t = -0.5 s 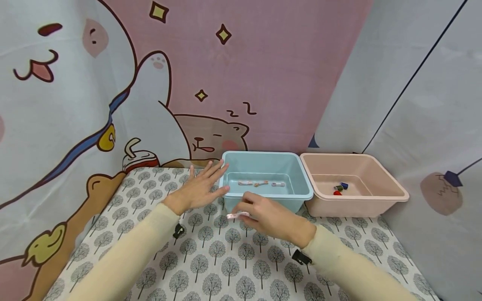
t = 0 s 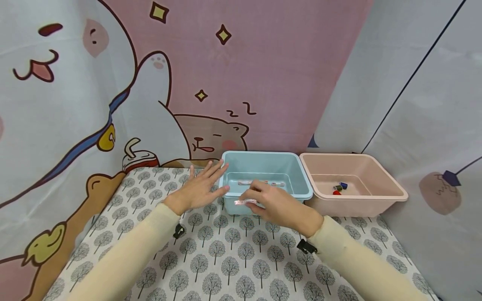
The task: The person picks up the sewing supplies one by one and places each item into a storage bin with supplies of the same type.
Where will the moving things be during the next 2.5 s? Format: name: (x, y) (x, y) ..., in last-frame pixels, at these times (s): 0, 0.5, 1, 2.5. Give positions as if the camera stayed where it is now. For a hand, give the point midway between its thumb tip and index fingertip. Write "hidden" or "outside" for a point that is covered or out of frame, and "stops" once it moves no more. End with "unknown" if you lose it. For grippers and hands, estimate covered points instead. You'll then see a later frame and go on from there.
small pink seam ripper: (244, 202) (250, 193) (255, 181) (259, 160)
right hand: (248, 206) (254, 196) (260, 184) (266, 160)

